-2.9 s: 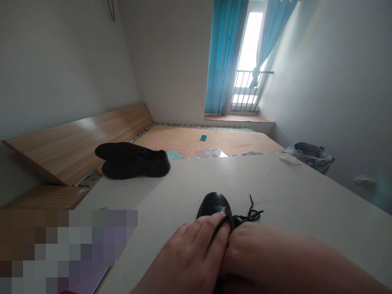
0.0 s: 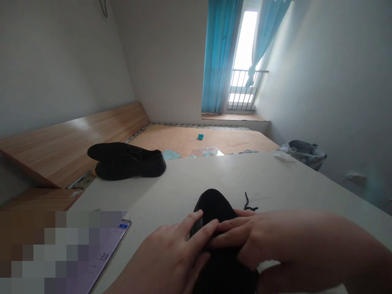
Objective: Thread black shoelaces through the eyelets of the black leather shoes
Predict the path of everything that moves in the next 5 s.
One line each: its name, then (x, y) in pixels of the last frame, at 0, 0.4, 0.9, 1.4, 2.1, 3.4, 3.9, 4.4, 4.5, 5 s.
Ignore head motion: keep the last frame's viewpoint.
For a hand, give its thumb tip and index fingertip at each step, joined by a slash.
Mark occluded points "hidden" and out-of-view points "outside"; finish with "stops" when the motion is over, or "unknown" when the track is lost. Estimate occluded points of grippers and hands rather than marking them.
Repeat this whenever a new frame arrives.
black leather shoe: (217, 274) (206, 246) (206, 244) (206, 247) (208, 250) (212, 244) (213, 241) (235, 245) (208, 213) (146, 194)
black insole: (224, 241) (229, 241) (227, 240) (227, 241) (231, 252) (232, 239) (229, 235) (115, 169) stops
black shoelace: (249, 206) (249, 206) (234, 199) (229, 195) (218, 216) (219, 239) (220, 244) (122, 172) stops
left hand: (196, 256)/(214, 223) (199, 252)/(214, 233) (198, 251)/(215, 229) (199, 253)/(215, 232) (199, 252)/(215, 230) (215, 252)/(219, 250) (215, 251)/(216, 251) (224, 276)/(237, 246) (232, 290)/(241, 258) (228, 284)/(240, 273)
right hand: outside (249, 225)/(226, 190) (231, 201)/(230, 194) (223, 201)/(221, 195) (220, 230)/(207, 222) (249, 235)/(231, 206) unknown

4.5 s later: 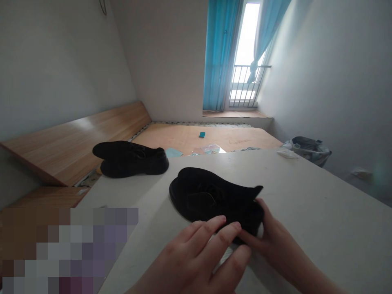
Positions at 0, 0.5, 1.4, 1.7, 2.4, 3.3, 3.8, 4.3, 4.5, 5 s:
black leather shoe: (211, 208) (150, 190) (124, 189) stops
black leather shoe: (135, 165) (135, 165) (135, 165) (143, 158) (167, 160) (230, 224) (228, 229) (226, 234) (225, 237) (225, 241)
black insole: (122, 149) (122, 149) (122, 149) (122, 149) (122, 149) (122, 149) (122, 149) (185, 191) (225, 218) (228, 220)
black shoelace: (138, 153) (138, 153) (138, 153) (138, 153) (138, 153) (138, 153) (273, 182) (241, 184) stops
left hand: (236, 279)/(245, 250) (233, 274)/(244, 264) (228, 259)/(237, 258) (229, 256)/(235, 258) (224, 254)/(231, 258) (220, 258)/(226, 255) unknown
right hand: (239, 226)/(247, 202) (174, 193)/(180, 174) (163, 166)/(167, 157) (162, 162)/(163, 156) (187, 166)/(190, 162) (231, 217)/(226, 186) (264, 164)/(267, 185) (240, 187)/(230, 187) (233, 198)/(231, 208) (239, 191)/(237, 206)

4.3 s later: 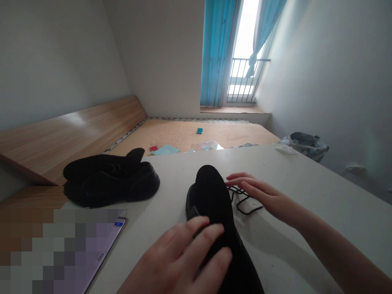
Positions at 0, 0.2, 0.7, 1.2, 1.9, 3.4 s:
black leather shoe: (220, 254) (219, 258) (219, 263) (214, 256) (215, 245) (220, 255)
black insole: (172, 190) (221, 224) (224, 228) (223, 219) (236, 225) (239, 218)
right hand: (238, 188)/(226, 187) (229, 201)/(228, 212) (237, 194)/(234, 211) (228, 218)/(221, 207) (230, 256)/(231, 225) (250, 218)/(231, 215)

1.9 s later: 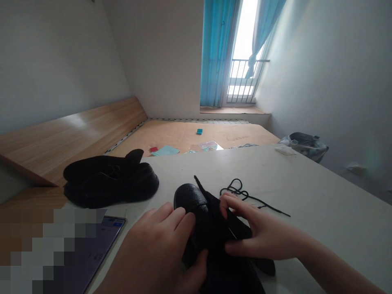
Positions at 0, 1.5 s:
black leather shoe: (209, 243) (214, 251)
left hand: (192, 244)/(191, 241) (183, 236)/(209, 221)
right hand: (227, 255)/(228, 224) (245, 217)/(228, 214)

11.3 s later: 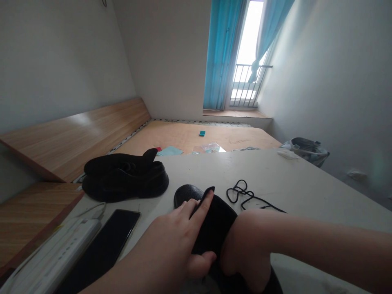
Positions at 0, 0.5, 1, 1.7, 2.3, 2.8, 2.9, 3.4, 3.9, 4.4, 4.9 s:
black leather shoe: (216, 233) (216, 232) (217, 232) (221, 234) (225, 232) (225, 234) (224, 234) (226, 234) (224, 234) (224, 240) (221, 232)
black shoelace: (244, 194) (244, 194) (244, 194) (244, 194) (243, 195) (236, 191) (233, 191) (225, 198) (232, 205) (226, 186) (224, 185)
left hand: (203, 254)/(209, 195) (205, 251)/(210, 194) (202, 250)/(210, 193) (202, 250)/(212, 194) (207, 243)/(226, 215) (210, 244)/(224, 235) (213, 244)/(225, 239) (208, 245)/(232, 233) (216, 256)/(224, 264) (221, 233)/(229, 236) (224, 223)/(227, 250)

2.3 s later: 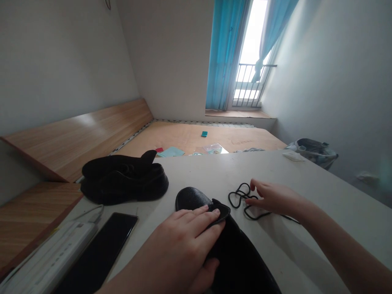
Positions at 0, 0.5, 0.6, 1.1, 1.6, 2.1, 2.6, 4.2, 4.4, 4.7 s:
black leather shoe: (225, 243) (226, 246) (225, 246) (226, 245) (225, 245) (224, 256) (220, 246) stops
black shoelace: (246, 200) (238, 196) (234, 196) (226, 205) (234, 213) (227, 197) (225, 194) (203, 194) stops
left hand: (205, 257)/(226, 225) (209, 258)/(224, 248) (212, 259)/(226, 252) (206, 259)/(233, 246) (216, 272)/(224, 283) (221, 249)/(230, 252) (224, 240)/(227, 272) (196, 209)/(194, 217) (189, 211)/(190, 228) (182, 212)/(192, 198)
right hand: (246, 200)/(251, 194) (236, 195)/(245, 202) (233, 192)/(241, 201) (224, 208)/(230, 220) (232, 208)/(240, 227) (235, 200)/(240, 226) (221, 170)/(212, 190) (219, 196)/(211, 191) (217, 197)/(229, 209) (222, 210)/(228, 218)

